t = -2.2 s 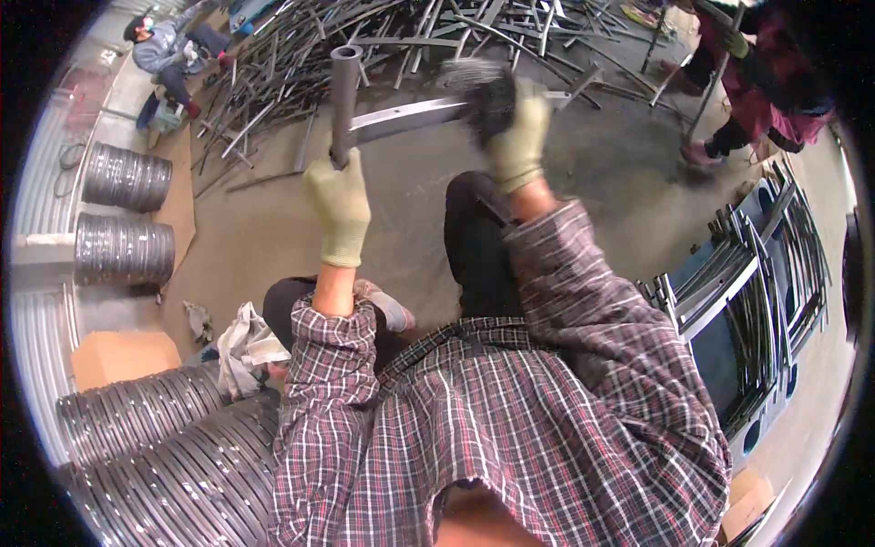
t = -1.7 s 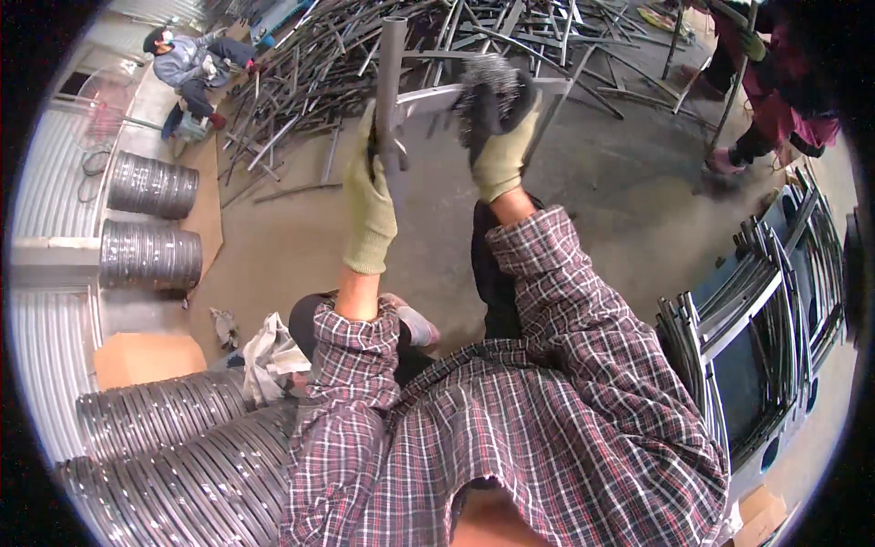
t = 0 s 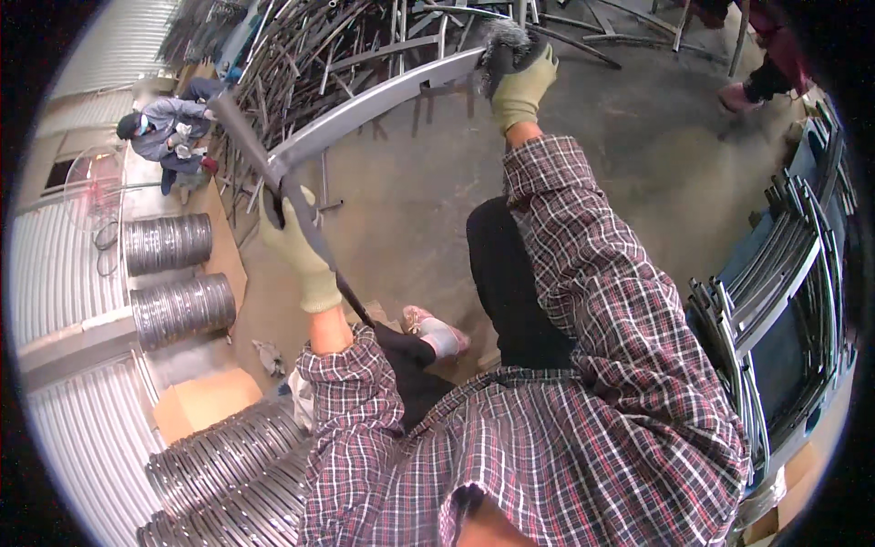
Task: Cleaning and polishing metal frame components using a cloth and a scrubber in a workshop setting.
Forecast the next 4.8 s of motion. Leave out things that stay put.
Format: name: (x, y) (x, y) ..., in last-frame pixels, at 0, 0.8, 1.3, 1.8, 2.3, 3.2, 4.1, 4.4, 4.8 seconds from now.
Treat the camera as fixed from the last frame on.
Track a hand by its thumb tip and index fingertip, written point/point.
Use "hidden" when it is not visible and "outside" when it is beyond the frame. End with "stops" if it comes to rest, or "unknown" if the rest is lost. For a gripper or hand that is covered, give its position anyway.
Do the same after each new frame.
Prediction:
H-shaped metal frame: (410, 85) (381, 92) (369, 88) (365, 87) (393, 78) (360, 98) (361, 123) (338, 152) (353, 183)
steel wool scrubber: (503, 49) (466, 49) (401, 74) (409, 93) (498, 45) (280, 149) (390, 96) (565, 79) (466, 79)
left hand: (280, 190)/(284, 185) (268, 186)/(278, 190) (259, 177)/(273, 185) (260, 173)/(267, 173) (268, 173)/(276, 177) (262, 194)/(271, 165) (270, 221)/(282, 196) (252, 258)/(271, 248) (258, 256)/(264, 244)
right hand: (477, 49)/(496, 33) (461, 61)/(482, 41) (409, 85)/(425, 57) (444, 78)/(453, 55) (479, 55)/(490, 47) (309, 140)/(311, 97) (412, 86)/(401, 56) (575, 61)/(570, 58) (505, 70)/(473, 72)

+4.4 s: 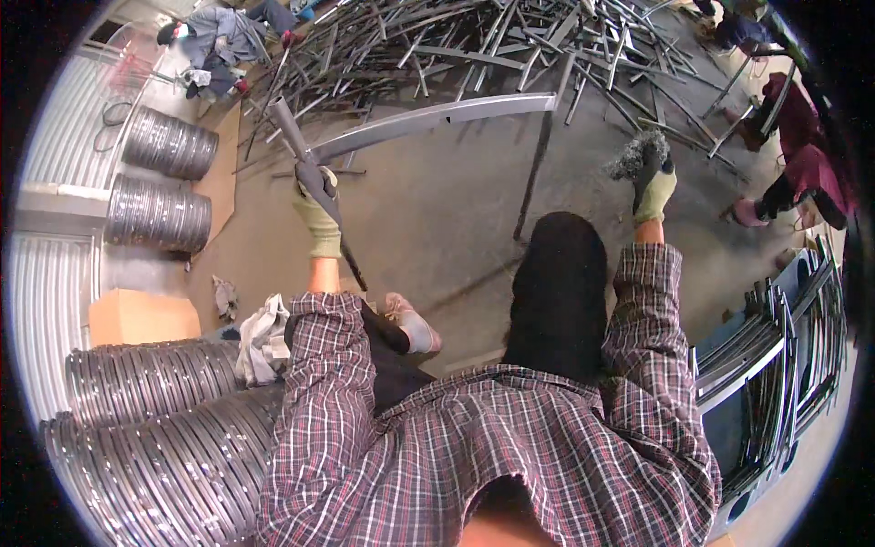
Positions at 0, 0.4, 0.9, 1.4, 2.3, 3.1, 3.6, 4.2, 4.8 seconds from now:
H-shaped metal frame: (440, 115) (439, 147) (395, 261) (429, 250) (529, 218) (429, 210) (434, 194) stops
steel wool scrubber: (638, 153) (569, 115) (439, 302) (496, 92) (594, 87) (470, 157) (496, 123) (474, 148) (473, 142)
left hand: (307, 164)/(327, 167) (305, 169)/(310, 163) (353, 198)/(366, 201) (438, 179)/(449, 166) (388, 307)/(459, 276) (360, 273)/(375, 268) stops
right hand: (654, 143)/(649, 139) (604, 124)/(577, 112) (432, 288)/(423, 274) (500, 75)/(498, 60) (607, 72)/(597, 69) (473, 155)/(481, 136) (507, 113)/(509, 111) (485, 141)/(490, 126) (473, 142)/(473, 137)

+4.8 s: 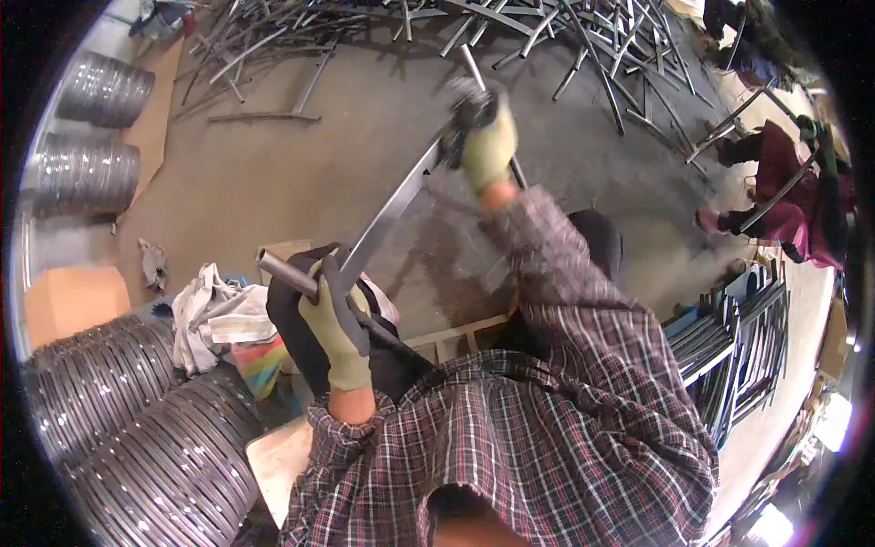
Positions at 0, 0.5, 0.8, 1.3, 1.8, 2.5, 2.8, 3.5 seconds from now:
H-shaped metal frame: (418, 174) (409, 175) (382, 212) (399, 215) (394, 211) (411, 197) (428, 183) (450, 177)
steel wool scrubber: (466, 109) (348, 252) (416, 150) (355, 269) (453, 145) (429, 184) (380, 233) (509, 147)
left hand: (322, 269)/(331, 264) (312, 271)/(328, 258) (292, 283)/(327, 240) (286, 306)/(339, 256) (285, 284)/(339, 237) (289, 279)/(354, 228) (291, 277)/(340, 243) (361, 242)/(369, 238)
right hand: (467, 109)/(465, 103) (366, 235)/(365, 208) (417, 163)/(411, 149) (361, 278)/(353, 251) (453, 145)/(446, 142) (426, 188)/(420, 174) (387, 247)/(380, 215) (513, 139)/(490, 128)

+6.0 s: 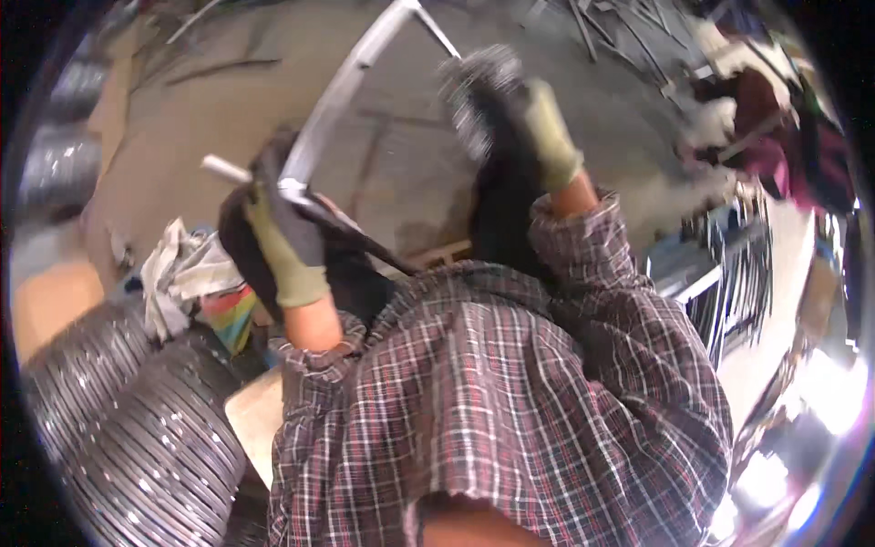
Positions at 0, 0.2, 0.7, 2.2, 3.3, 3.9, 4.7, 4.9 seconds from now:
H-shaped metal frame: (355, 66) (358, 62) (308, 61) (457, 68) (431, 81) (461, 69) (463, 70) (477, 69)
steel wool scrubber: (479, 96) (627, 162) (571, 208) stops
blue cloth: hidden hidden (510, 288) (395, 49) (489, 57) (553, 56) (506, 53) (581, 63)
left hand: (296, 167)/(280, 142) (303, 169)/(271, 134) (239, 182)/(219, 151) (298, 67)/(290, 38) (297, 54)/(283, 31) (306, 45)/(323, 30) (299, 38)/(338, 44) (300, 41)/(334, 55)
right hand: (472, 113)/(464, 101) (631, 161)/(622, 152) (535, 271)/(539, 271) (429, 91)/(417, 38) (483, 88)/(484, 49) (534, 81)/(540, 41) (516, 99)/(519, 64) (573, 88)/(582, 68)

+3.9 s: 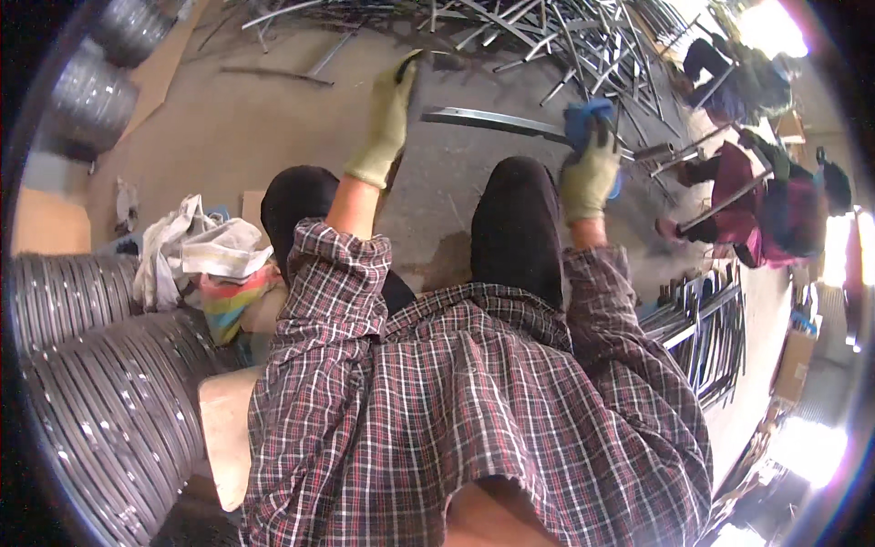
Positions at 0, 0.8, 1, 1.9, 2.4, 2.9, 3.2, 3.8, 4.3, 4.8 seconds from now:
H-shaped metal frame: (526, 126) (527, 127) (537, 129) (544, 125) (549, 129) (544, 126) (538, 128) (555, 130) (543, 123) (539, 124)
blue cloth: (591, 130) (555, 120) (608, 138) (443, 160) (425, 112) (469, 117) (492, 121) (452, 94) (599, 138) (612, 138)
left hand: (412, 65)/(421, 59) (412, 56)/(435, 75) (411, 60)/(430, 83) (420, 62)/(438, 71) (410, 70)/(421, 49) (405, 61)/(415, 63) (403, 63)/(418, 78) (420, 65)/(431, 75) (419, 59)/(437, 67) (406, 59)/(423, 77)
right hand: (568, 147)/(580, 116) (551, 160)/(560, 131) (596, 158)/(606, 143) (459, 150)/(452, 130) (422, 140)/(423, 94) (415, 120)/(419, 112) (480, 127)/(493, 104) (443, 136)/(444, 101) (595, 145)/(605, 120) (626, 146)/(620, 140)

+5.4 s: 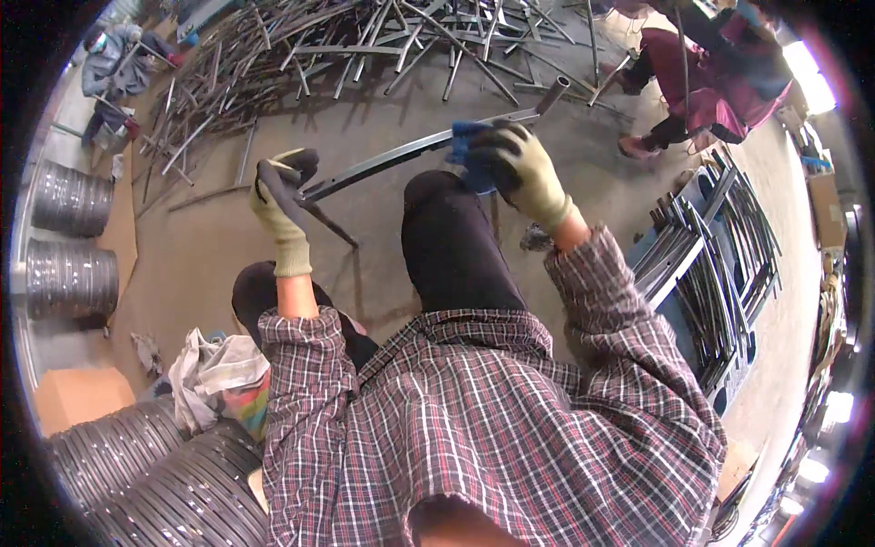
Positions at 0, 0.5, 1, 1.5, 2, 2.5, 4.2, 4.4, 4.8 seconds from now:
H-shaped metal frame: (427, 144) (422, 147) (315, 152) (273, 172) (242, 197) (223, 205) (176, 237) (192, 219) (167, 256)
blue cloth: (473, 153) (522, 132) (397, 101) (291, 108) (195, 114) (209, 162) (387, 120) (252, 143) (435, 128)
left hand: (257, 163)/(287, 165) (261, 167)/(290, 176) (300, 164)/(277, 137) (290, 162)/(273, 164) (261, 175)/(249, 180) (244, 187)/(230, 191) (191, 225)/(184, 231) (201, 207)/(192, 214) (182, 240)/(175, 251)
right hand: (499, 164)/(488, 142) (522, 94)/(528, 84) (387, 55)/(393, 45) (250, 91)/(242, 65) (197, 113)/(174, 100) (133, 162)/(139, 147) (384, 124)/(372, 108) (290, 152)/(262, 126) (427, 127)/(422, 118)

